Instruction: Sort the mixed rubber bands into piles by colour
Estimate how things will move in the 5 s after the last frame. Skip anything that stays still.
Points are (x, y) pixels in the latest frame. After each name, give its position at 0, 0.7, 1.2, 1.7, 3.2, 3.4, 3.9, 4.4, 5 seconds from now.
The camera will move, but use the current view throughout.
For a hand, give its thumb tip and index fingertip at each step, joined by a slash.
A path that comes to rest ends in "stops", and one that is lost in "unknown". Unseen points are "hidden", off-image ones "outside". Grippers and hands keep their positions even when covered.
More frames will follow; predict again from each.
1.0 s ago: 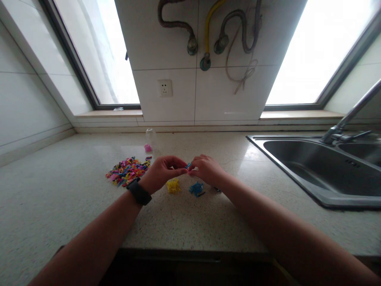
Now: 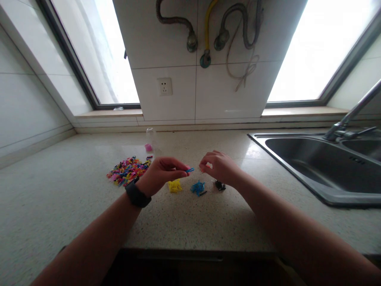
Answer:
blue rubber band: (190, 170) (199, 184) (202, 186) hidden hidden hidden hidden hidden hidden
left hand: (187, 175)/(186, 170) (199, 185)/(199, 185) (202, 190)/(204, 189) (195, 185)/(198, 184) (163, 160)/(164, 162) (144, 148)/(145, 151) (125, 160)/(124, 165) (133, 161)/(131, 163) (135, 155)/(134, 156)
right hand: (202, 166)/(202, 168) (202, 167)/(202, 168) (201, 167)/(201, 169) (202, 167)/(202, 169) (218, 163)/(216, 164) stops

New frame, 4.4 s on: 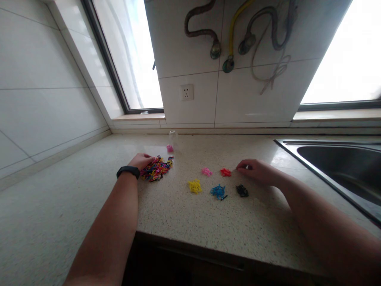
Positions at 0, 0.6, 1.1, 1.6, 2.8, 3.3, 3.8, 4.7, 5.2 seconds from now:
black rubber band: hidden hidden hidden hidden hidden hidden hidden (162, 156) (181, 153)
left hand: (157, 160)/(154, 162) (159, 155)/(157, 156) (162, 155)/(160, 156) (162, 157)/(160, 157) (162, 154)/(161, 152) (163, 155)/(161, 153) (164, 156)/(162, 153) (165, 157)/(163, 153) (180, 152)/(179, 149)

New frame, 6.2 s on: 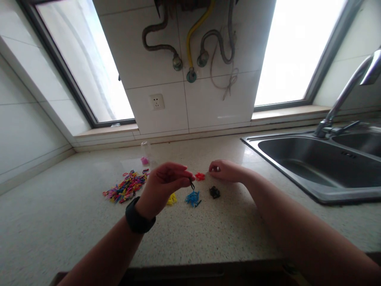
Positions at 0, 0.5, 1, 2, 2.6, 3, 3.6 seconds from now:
black rubber band: (192, 186) (209, 177) (218, 191) hidden hidden hidden hidden
left hand: (188, 182)/(184, 171) (205, 175)/(199, 171) (218, 190)/(218, 188) (167, 226)/(171, 229) (169, 238)/(176, 237) stops
right hand: (212, 174)/(210, 173) (212, 174)/(210, 173) (211, 174)/(210, 173) (212, 173)/(211, 173) (197, 164)/(197, 164) (158, 173)/(157, 172) (151, 172)/(153, 171)

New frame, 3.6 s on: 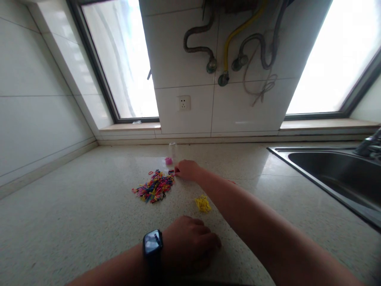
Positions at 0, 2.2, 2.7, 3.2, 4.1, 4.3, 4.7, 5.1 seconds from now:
pink rubber band: (175, 173) (239, 176) (244, 173) (244, 171) (229, 179) (223, 182) (216, 185) hidden
right hand: (176, 174)/(177, 173) (244, 180)/(244, 182) (248, 177)/(249, 180) (248, 175)/(249, 177) (233, 181)/(233, 183) (228, 183)/(227, 185) (221, 185)/(220, 187) (234, 184)/(232, 187)

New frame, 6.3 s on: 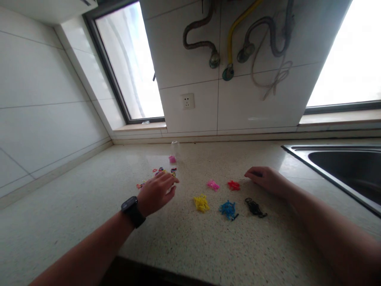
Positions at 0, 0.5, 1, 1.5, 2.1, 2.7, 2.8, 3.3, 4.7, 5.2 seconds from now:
blue rubber band: hidden hidden hidden hidden (183, 182) (203, 205) (207, 210) (221, 220) (235, 214) hidden
left hand: (175, 187)/(180, 185) (170, 184)/(171, 180) (170, 183)/(171, 180) (171, 182)/(170, 180) (184, 185)/(183, 185) (205, 205)/(206, 209) (209, 209)/(209, 213) (223, 221)/(223, 219) (235, 214)/(239, 216) (223, 203)/(227, 204)
right hand: (247, 174)/(245, 178) (246, 176)/(245, 179) (246, 177)/(245, 180) (246, 177)/(245, 180) (246, 177)/(245, 180) (244, 178)/(244, 180) (244, 178)/(244, 179) (243, 179)/(242, 180) (244, 183)/(242, 182) (242, 186)/(240, 184)

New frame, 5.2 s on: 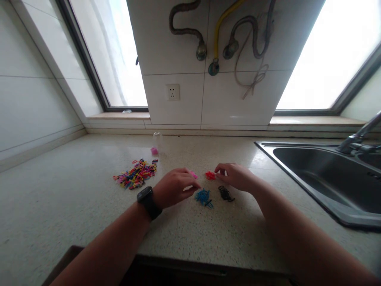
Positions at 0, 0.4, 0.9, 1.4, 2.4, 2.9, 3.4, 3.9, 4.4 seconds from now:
pink rubber band: hidden hidden hidden hidden hidden hidden (154, 162) (185, 155) (202, 171)
left hand: (198, 190)/(202, 191) (176, 167)/(178, 167) (141, 154)/(142, 154) (142, 158)/(142, 159) (147, 148)/(151, 150) (145, 146)/(151, 148) (146, 147)/(151, 149) (149, 148)/(154, 150) (157, 152)/(160, 155)
right hand: (218, 175)/(217, 174) (218, 174)/(217, 174) (217, 175)/(216, 175) (218, 174)/(217, 174) (157, 164)/(155, 163) (155, 164)/(155, 164) (154, 165)/(156, 165) (184, 156)/(184, 157) (205, 172)/(205, 172)

